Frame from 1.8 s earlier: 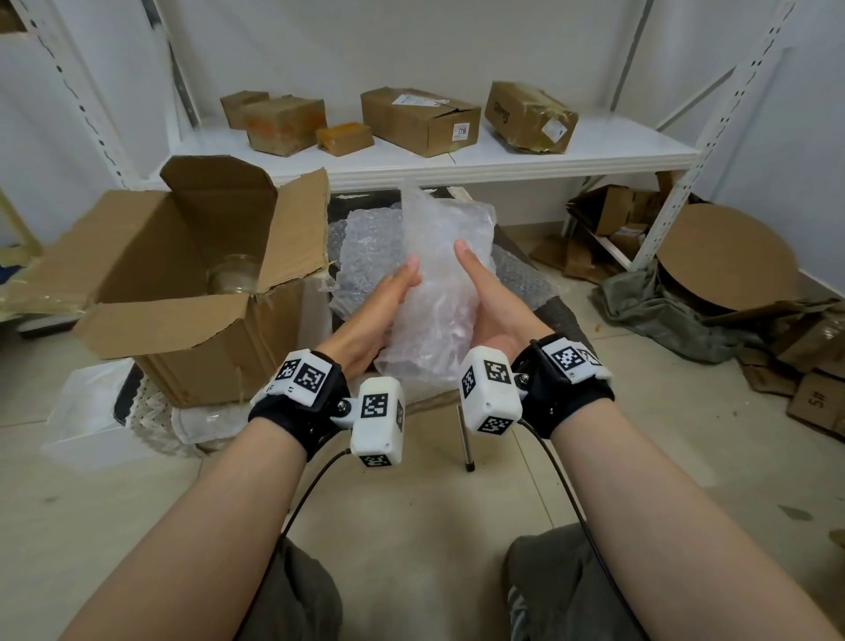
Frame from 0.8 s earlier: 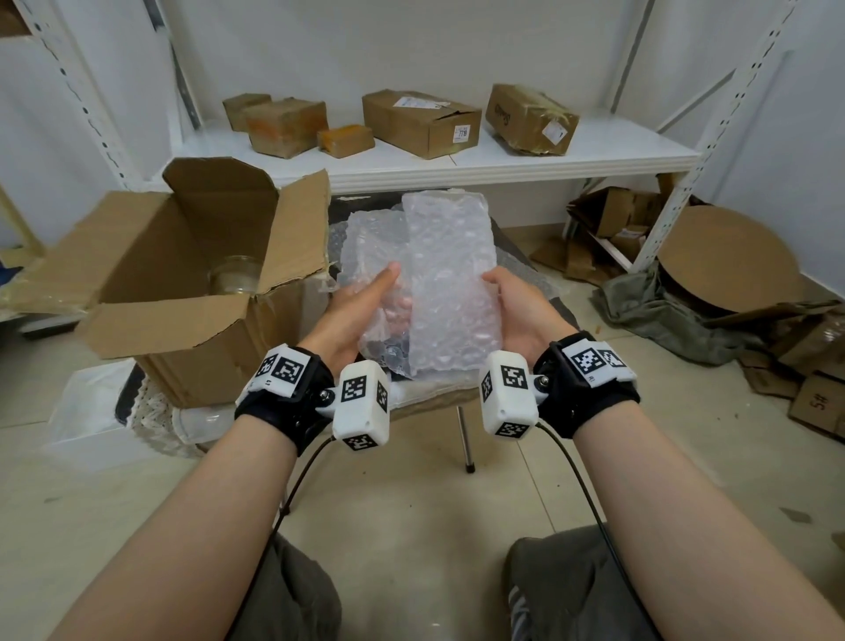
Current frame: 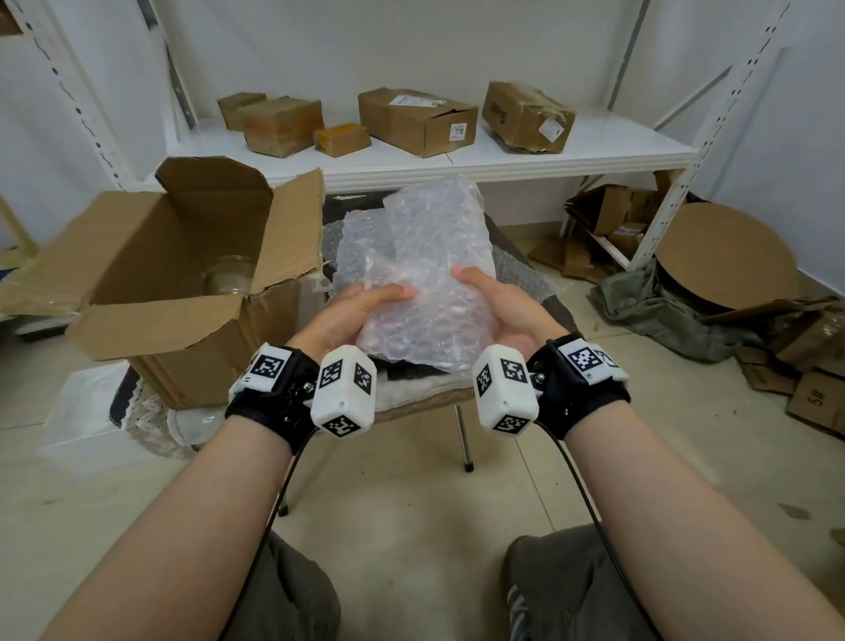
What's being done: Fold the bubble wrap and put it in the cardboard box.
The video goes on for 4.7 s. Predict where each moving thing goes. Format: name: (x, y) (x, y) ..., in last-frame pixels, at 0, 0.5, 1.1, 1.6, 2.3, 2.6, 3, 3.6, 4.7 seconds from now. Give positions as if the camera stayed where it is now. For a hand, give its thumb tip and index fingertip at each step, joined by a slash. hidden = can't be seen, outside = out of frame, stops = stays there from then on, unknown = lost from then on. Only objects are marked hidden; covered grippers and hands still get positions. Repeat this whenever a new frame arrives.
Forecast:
white bubble wrap sheet: (430, 278) (417, 282) (426, 282) (424, 279) (429, 292) (421, 299) (424, 304) (428, 299) (489, 217)
left hand: (420, 292)/(415, 290) (418, 305)/(396, 293) (381, 295)/(364, 268) (394, 281)/(401, 262) (411, 294)/(384, 275) (393, 253)/(357, 247) (390, 240)/(356, 250) (379, 236)/(391, 265) (466, 185)/(443, 193)
right hand: (447, 271)/(439, 288) (445, 262)/(446, 275) (481, 291)/(494, 253) (490, 293)/(463, 276) (449, 303)/(460, 285) (451, 261)/(453, 257) (449, 269)/(447, 279) (457, 294)/(463, 276) (509, 229)/(494, 247)

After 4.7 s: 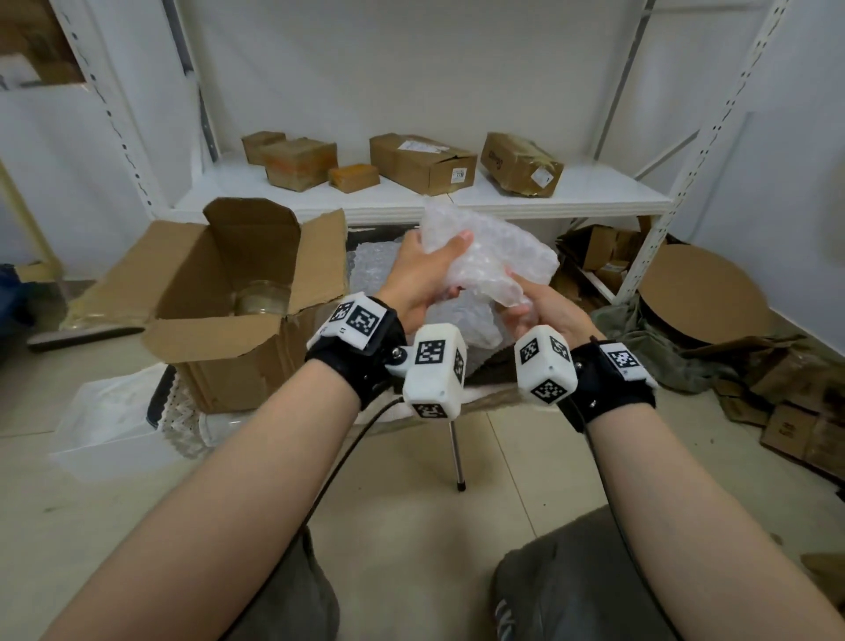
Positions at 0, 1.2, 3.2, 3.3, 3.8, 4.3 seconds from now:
white bubble wrap sheet: (486, 258) (227, 264) hidden hidden hidden hidden
left hand: (468, 232)/(448, 236) (206, 310)/(210, 263) (205, 321)/(226, 329) (220, 310)/(235, 312) (366, 252)/(366, 258) (430, 314)/(427, 314)
right hand: (502, 268)/(490, 281) (209, 287)/(250, 249) (262, 312)/(259, 319) (266, 291)/(251, 310) (383, 237)/(381, 245) (457, 310)/(467, 311)

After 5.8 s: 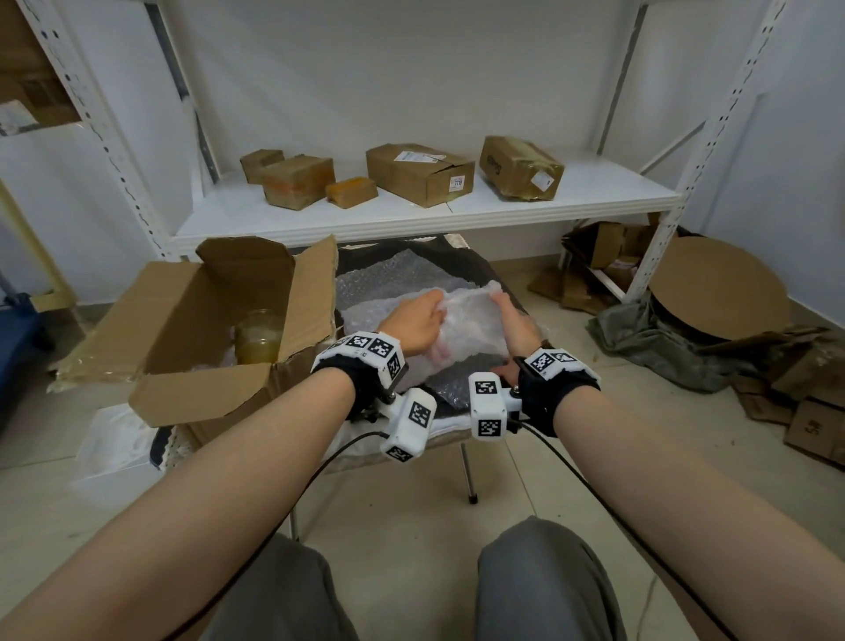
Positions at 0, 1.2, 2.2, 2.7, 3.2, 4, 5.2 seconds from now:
white bubble wrap sheet: (456, 324) (466, 314) (464, 329) (486, 282) (456, 313) (266, 219) (180, 239)
left hand: (443, 306)/(439, 317) (438, 303)/(449, 327) (442, 320)/(440, 330) (438, 284)/(448, 283) (374, 249)/(382, 265) (285, 242)/(291, 237) (231, 254)/(223, 242)
right hand: (484, 290)/(482, 318) (490, 290)/(458, 318) (478, 328)/(469, 334) (493, 312)/(494, 274) (518, 251)/(472, 264) (371, 244)/(373, 215) (270, 243)/(311, 249)

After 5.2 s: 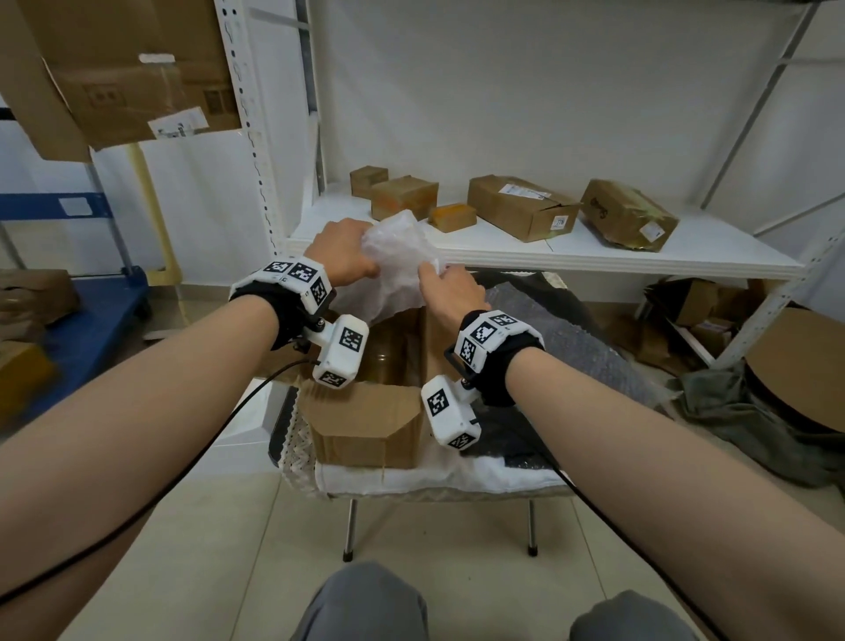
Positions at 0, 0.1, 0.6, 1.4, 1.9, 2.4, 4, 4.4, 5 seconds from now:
white bubble wrap sheet: (393, 264) (397, 263) (410, 264) (439, 276) (434, 274) (433, 285) (445, 298) (439, 305) (427, 322)
open cardboard box: (372, 381) (372, 381) (376, 375) (415, 407) stops
left hand: (380, 272)/(373, 259) (381, 270)/(373, 258) (392, 264)/(388, 248) (424, 278)/(415, 264) (401, 276)/(401, 256) (404, 285)/(407, 266) (433, 327)/(424, 307) (405, 334)/(405, 330) (402, 332)/(403, 318)
right hand: (420, 267)/(446, 276) (420, 288)/(455, 286) (428, 337)/(435, 326) (457, 348)/(473, 333) (404, 367)/(411, 371) (409, 372)/(398, 364) (416, 346)/(409, 341) (407, 352)/(407, 346) (415, 300)/(432, 315)

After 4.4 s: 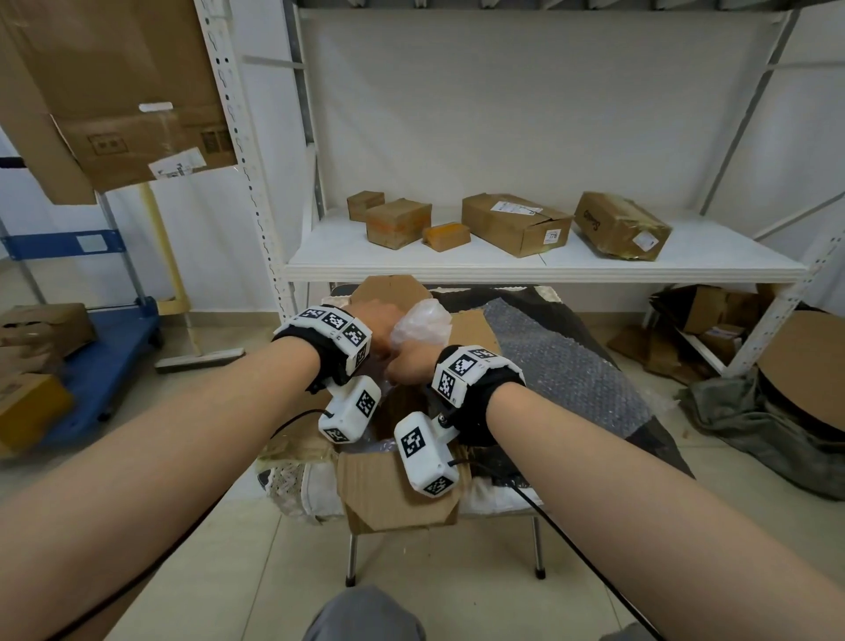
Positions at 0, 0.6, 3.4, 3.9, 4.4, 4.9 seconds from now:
white bubble wrap sheet: (420, 325) (407, 343) (397, 361) (391, 366) stops
left hand: (387, 356)/(388, 351) (385, 353)/(387, 340) (377, 353)/(381, 345) (349, 373)/(357, 367) (367, 389)/(378, 373) (359, 397)/(376, 381)
right hand: (389, 373)/(390, 367) (391, 323)/(410, 336) (406, 331)/(408, 330) (415, 373)/(418, 367) (419, 385)/(416, 380) (418, 375)/(413, 362)

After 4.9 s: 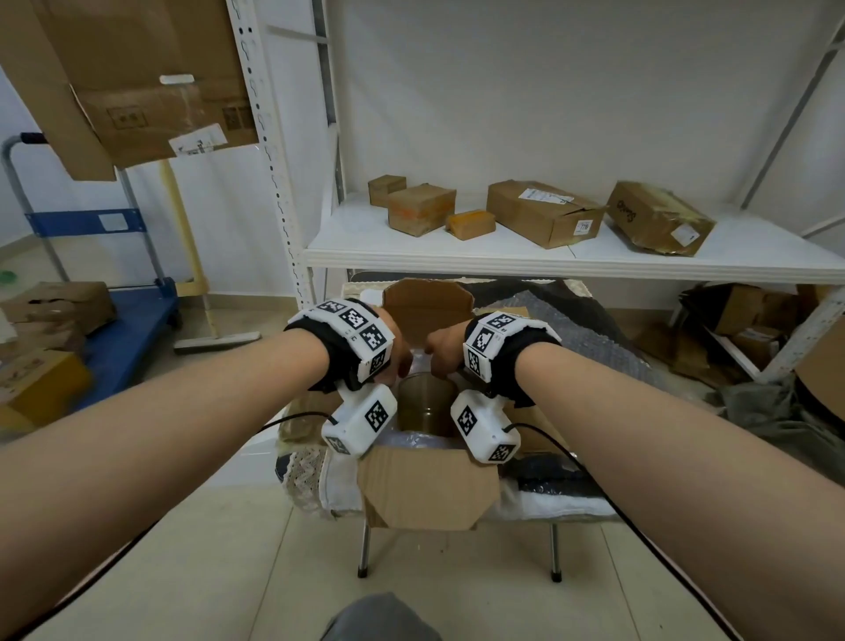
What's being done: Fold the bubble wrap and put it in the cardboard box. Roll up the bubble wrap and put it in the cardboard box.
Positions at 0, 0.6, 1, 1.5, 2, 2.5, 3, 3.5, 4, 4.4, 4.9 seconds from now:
white bubble wrap sheet: (420, 362) (450, 386) stops
clear small-bubble wrap sheet: (581, 337) (581, 337) (581, 337) (581, 337) (597, 373) (603, 407) (605, 423) (599, 426) (627, 431) (629, 426) (623, 417)
left hand: (382, 392)/(399, 375) (467, 311)/(471, 310) (617, 383)/(601, 377) (650, 474)/(631, 457) (629, 439)/(617, 431) (590, 413)/(604, 434) (576, 442)/(568, 443) (556, 442)/(549, 447) (646, 517)/(627, 461) (589, 430)/(583, 420) (571, 424)/(564, 405)
right hand: (443, 370)/(438, 356) (501, 269)/(483, 278) (641, 332)/(618, 346) (645, 423)/(651, 425) (667, 429)/(646, 433) (666, 413)/(666, 423) (659, 435)/(660, 440) (636, 447)/(659, 446) (698, 469)/(724, 470) (746, 440)/(703, 450) (648, 421)/(644, 438)

